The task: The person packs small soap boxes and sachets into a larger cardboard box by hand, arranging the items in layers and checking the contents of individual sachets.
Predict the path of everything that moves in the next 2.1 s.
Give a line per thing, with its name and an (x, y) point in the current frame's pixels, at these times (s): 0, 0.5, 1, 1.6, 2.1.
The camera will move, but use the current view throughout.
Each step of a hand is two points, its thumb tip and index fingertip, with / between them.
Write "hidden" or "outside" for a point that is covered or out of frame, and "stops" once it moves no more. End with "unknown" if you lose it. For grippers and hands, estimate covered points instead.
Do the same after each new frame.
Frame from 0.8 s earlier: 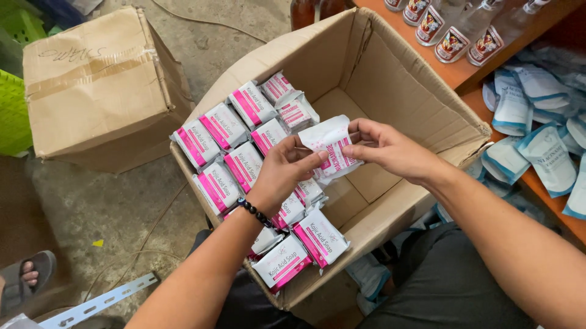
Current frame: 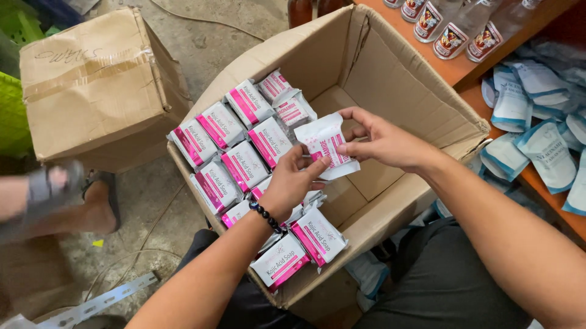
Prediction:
small white and pink soap sachet: (327, 149) (358, 137) (328, 162) (315, 166) (317, 161)
left hand: (329, 159)/(324, 153) (357, 147)/(356, 149) (343, 171)/(341, 167) (329, 169)/(322, 172) (329, 167)/(323, 167)
right hand: (341, 147)/(331, 124) (358, 118)/(360, 117) (337, 148)/(331, 143) (325, 154)/(313, 147) (328, 153)/(315, 153)

